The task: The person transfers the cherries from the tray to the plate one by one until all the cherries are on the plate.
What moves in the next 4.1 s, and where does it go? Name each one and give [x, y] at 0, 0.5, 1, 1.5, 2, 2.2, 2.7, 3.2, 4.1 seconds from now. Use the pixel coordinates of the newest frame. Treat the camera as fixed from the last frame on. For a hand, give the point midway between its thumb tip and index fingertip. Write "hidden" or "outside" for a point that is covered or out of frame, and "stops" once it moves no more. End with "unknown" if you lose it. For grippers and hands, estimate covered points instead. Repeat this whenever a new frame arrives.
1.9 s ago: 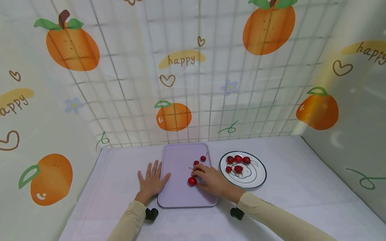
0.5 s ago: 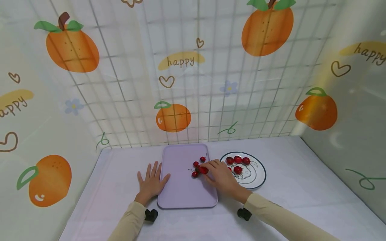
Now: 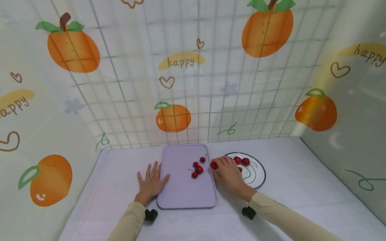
large red cherry: [213, 165] [220, 164] [224, 165] [226, 166] [228, 166] stops
dark red cherry: [200, 169] [200, 169] [200, 169] [200, 169] [200, 169] [200, 169] [199, 170] [202, 171] [214, 164]
right hand: [223, 164] [231, 162] [234, 163] [228, 162] [218, 165] [215, 166] [211, 169] [211, 170] [224, 162]

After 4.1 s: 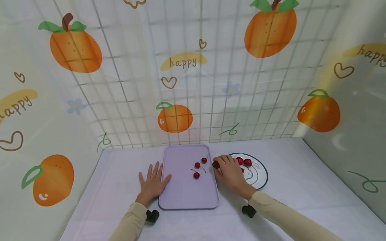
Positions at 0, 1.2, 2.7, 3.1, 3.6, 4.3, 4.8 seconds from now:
dark red cherry: [216, 165] [224, 164] [228, 164] [228, 164] [228, 164] hidden hidden
small red cherry: [204, 160] [204, 160] [204, 160] [203, 161] [205, 162] [211, 160] [222, 159]
right hand: [226, 163] [234, 160] [216, 160] [215, 162] [217, 162] [220, 160] [231, 158]

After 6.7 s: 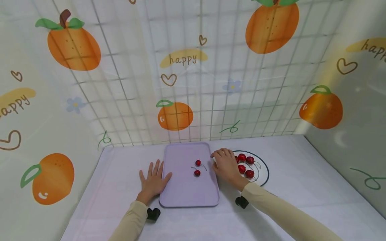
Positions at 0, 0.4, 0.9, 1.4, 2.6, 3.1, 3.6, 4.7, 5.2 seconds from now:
small red cherry: [198, 163] [198, 163] [198, 163] [198, 163] [205, 161] [215, 158] [224, 159] [226, 163] hidden
right hand: [224, 158] [218, 162] [217, 166] [218, 166] [225, 159] [235, 156] [244, 157] [245, 156] [233, 157]

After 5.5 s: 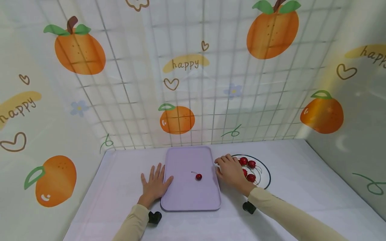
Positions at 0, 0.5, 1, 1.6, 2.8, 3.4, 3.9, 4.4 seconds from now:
small red cherry: [198, 177] [198, 177] [198, 177] [200, 176] [210, 168] [222, 164] [226, 164] [229, 165]
right hand: [228, 163] [221, 165] [216, 166] [210, 171] [220, 167] [230, 163] [236, 163] [240, 164]

